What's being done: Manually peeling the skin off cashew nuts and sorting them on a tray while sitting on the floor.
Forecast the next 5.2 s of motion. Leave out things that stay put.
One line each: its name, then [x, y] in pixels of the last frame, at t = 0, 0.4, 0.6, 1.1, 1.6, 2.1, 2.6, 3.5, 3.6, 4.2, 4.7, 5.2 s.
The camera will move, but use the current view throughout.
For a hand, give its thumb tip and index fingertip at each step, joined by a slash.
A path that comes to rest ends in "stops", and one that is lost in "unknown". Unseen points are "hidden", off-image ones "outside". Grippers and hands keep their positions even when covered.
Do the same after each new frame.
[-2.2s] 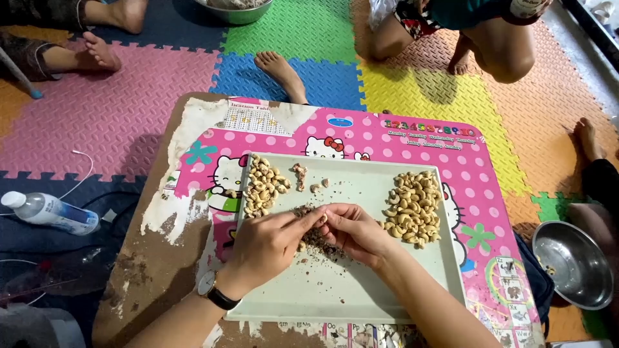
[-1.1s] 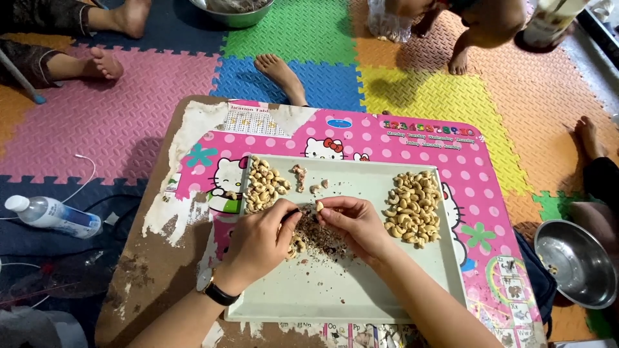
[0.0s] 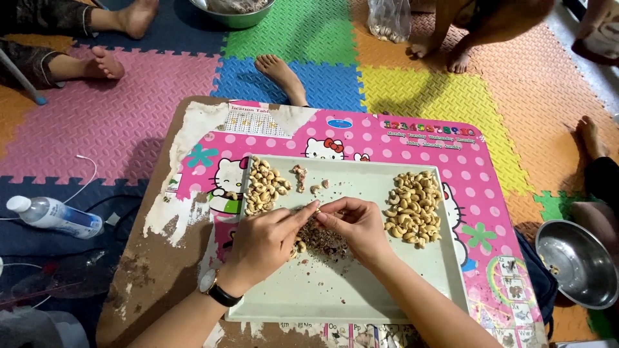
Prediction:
small black peeling knife: [293, 213] [286, 210] [262, 200] [218, 221] [305, 219] hidden hidden hidden hidden hidden [287, 220] hidden
cashew nut: [317, 209] [337, 202] hidden hidden hidden hidden hidden hidden hidden hidden hidden hidden
left hand: [296, 221]/[316, 201] [293, 211]/[299, 199] [275, 198]/[271, 202] [283, 198]/[276, 191] [308, 222]/[313, 207] [297, 224]/[315, 194] [296, 224]/[317, 198] [291, 221]/[314, 203] [291, 220]/[314, 203] [298, 221]/[316, 208] [289, 221]/[314, 208] [292, 222]/[316, 209]
right hand: [322, 219]/[322, 213] [341, 210]/[343, 202] [407, 214]/[406, 204] [374, 223]/[371, 214] [317, 219]/[310, 210] [327, 215]/[318, 208] [326, 216]/[318, 213] stops

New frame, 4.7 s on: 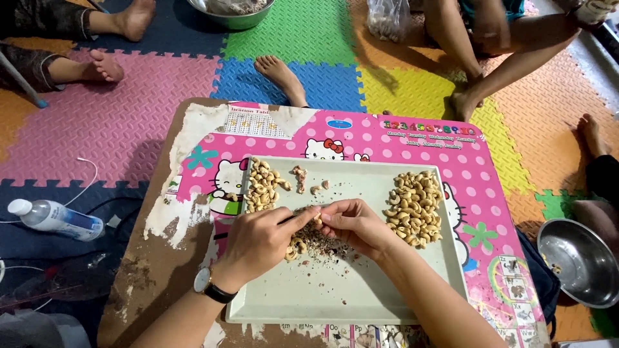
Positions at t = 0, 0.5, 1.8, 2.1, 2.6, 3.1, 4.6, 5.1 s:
cashew nut: [317, 222] [318, 221] [318, 217] [317, 215] [319, 211] [317, 205] [318, 211] [316, 212]
left hand: [290, 220]/[315, 208] [293, 221]/[317, 209] [292, 221]/[310, 199] [295, 219]/[296, 217] [292, 229]/[303, 213] [294, 220]/[308, 196] [290, 229]/[316, 204] [291, 223]/[317, 205]
right hand: [325, 216]/[319, 216] [325, 215]/[318, 215] [326, 216]/[315, 209] [324, 219]/[318, 210] [325, 217]/[316, 204] [324, 217]/[320, 195] [324, 219]/[319, 206] [323, 220]/[318, 207]

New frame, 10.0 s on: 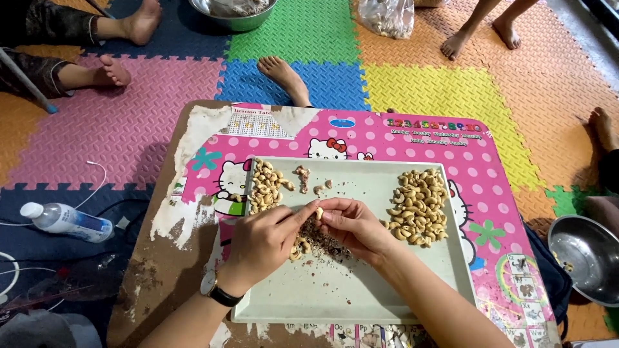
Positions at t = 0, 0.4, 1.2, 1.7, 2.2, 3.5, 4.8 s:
small black peeling knife: [283, 220] [283, 211] [230, 215] [237, 213] [298, 235] [286, 230] hidden
cashew nut: hidden hidden hidden hidden [314, 223] [312, 226] [327, 218]
left hand: [297, 218]/[315, 199] [295, 213]/[295, 209] [291, 195]/[293, 184] [281, 194]/[280, 208] [303, 229]/[312, 214] [307, 236]/[307, 232] [308, 231]/[323, 206]
right hand: [327, 217]/[317, 207] [317, 224]/[311, 216] [394, 221]/[387, 207] [332, 231]/[322, 227] [319, 224]/[308, 221] [317, 238]/[312, 226] [333, 217]/[324, 210]

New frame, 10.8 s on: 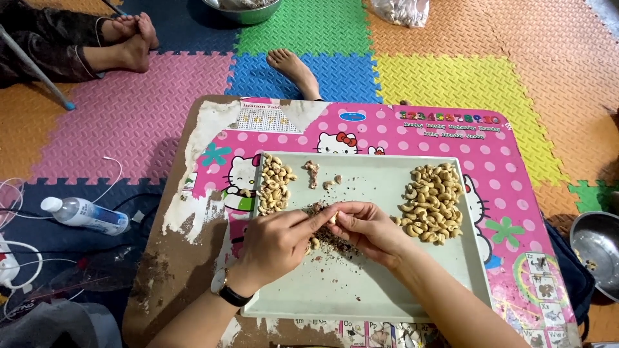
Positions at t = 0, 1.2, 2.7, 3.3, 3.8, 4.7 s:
right hand: [341, 217]/[331, 209] [340, 217]/[334, 211] [337, 221]/[334, 214] [336, 223]/[335, 216] [333, 225]/[334, 216] [330, 225]/[330, 217]

